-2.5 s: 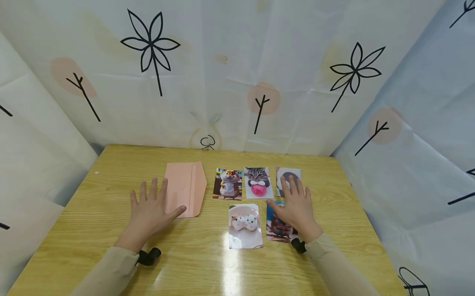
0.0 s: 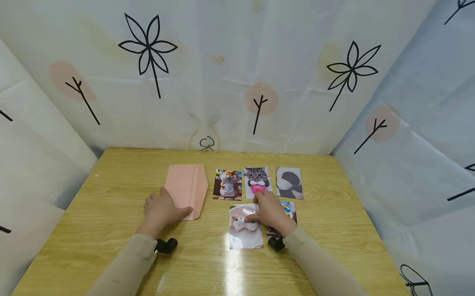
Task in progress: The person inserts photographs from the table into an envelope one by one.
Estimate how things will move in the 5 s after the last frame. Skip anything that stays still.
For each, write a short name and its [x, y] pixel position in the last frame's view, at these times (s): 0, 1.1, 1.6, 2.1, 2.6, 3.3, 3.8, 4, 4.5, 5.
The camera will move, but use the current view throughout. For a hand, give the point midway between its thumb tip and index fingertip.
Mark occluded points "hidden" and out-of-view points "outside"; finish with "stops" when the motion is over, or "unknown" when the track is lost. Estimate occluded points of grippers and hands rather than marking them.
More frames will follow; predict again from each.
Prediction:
pink envelope: [186, 191] [189, 190] [198, 194] [201, 194] [204, 193] [206, 192] [205, 193] [205, 193] [207, 195] [200, 193]
photo of two white animals: [246, 227] [246, 215] [244, 186] [245, 183] [232, 191] [220, 197] [220, 197] [218, 198] [215, 199] hidden
left hand: [174, 201] [172, 205] [179, 208] [182, 208] [188, 209] [191, 209] [191, 210] [192, 210] [193, 209] [184, 208]
right hand: [248, 214] [255, 193] [263, 176] [263, 175] [248, 180] [229, 183] [229, 184] [226, 183] [220, 186] [245, 184]

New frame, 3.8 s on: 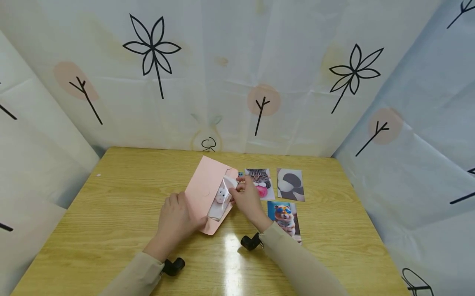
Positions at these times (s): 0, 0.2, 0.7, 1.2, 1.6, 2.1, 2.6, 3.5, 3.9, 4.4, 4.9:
blue photo of hamster in sunglasses: [284, 221] [284, 221] [284, 221] [284, 221] [284, 221] [284, 221] [277, 221] [275, 222] [276, 221] [265, 202] [249, 182]
left hand: [192, 210] [193, 210] [194, 210] [185, 209] stops
right hand: [231, 185] [227, 184] [222, 186] [247, 185] [271, 194] [283, 205] [287, 210] [287, 210] [287, 201] [283, 185] [271, 172]

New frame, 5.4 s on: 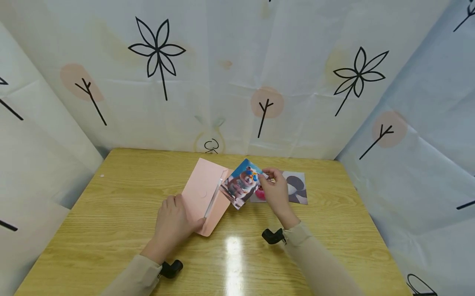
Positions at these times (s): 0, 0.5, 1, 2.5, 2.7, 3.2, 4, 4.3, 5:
blue photo of hamster in sunglasses: [242, 183] [244, 179] [234, 187] [224, 200] [223, 200] [219, 199] [219, 199] [217, 199] [215, 202]
right hand: [260, 174] [262, 171] [250, 176] [236, 183] [234, 183] [232, 185] [230, 187] [226, 187] [220, 188]

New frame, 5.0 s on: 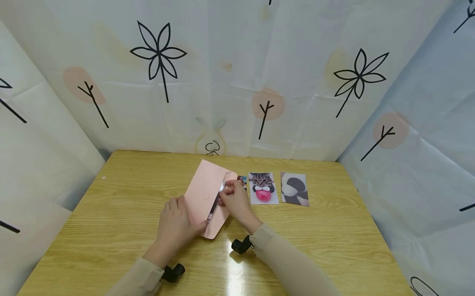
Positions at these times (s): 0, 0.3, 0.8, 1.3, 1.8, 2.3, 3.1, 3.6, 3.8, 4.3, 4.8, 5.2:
gray and white abstract photo: [295, 189] [295, 189] [295, 189] [295, 189] [295, 189] [295, 189] [293, 189] [293, 189] [293, 189] [292, 188] [294, 180] [279, 178]
right hand: [221, 189] [222, 188] [242, 183] [269, 183] [291, 180] [301, 181] [299, 187] [299, 188] [300, 188] [306, 183] [307, 177] [290, 177]

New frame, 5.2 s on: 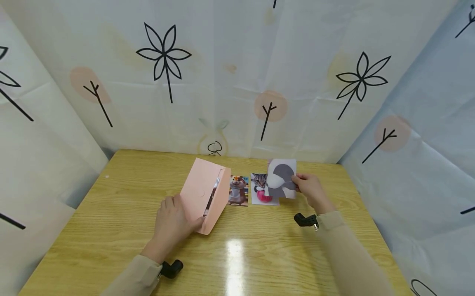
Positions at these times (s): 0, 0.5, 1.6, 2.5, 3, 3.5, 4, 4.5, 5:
gray and white abstract photo: [281, 178] [261, 176] [252, 168] [237, 178] [237, 178] [228, 187] [222, 194] [219, 193] [216, 194]
right hand: [292, 178] [272, 178] [262, 172] [247, 181] [248, 182] [239, 187] [230, 194] [227, 190] [224, 192]

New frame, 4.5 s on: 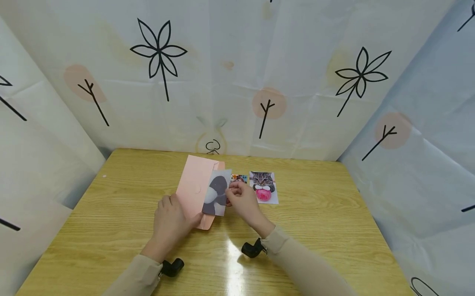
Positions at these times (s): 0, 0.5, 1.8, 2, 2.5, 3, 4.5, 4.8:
right hand: [225, 189] [222, 191] [207, 200] [207, 199] [228, 187] [254, 182] [270, 189] [271, 189]

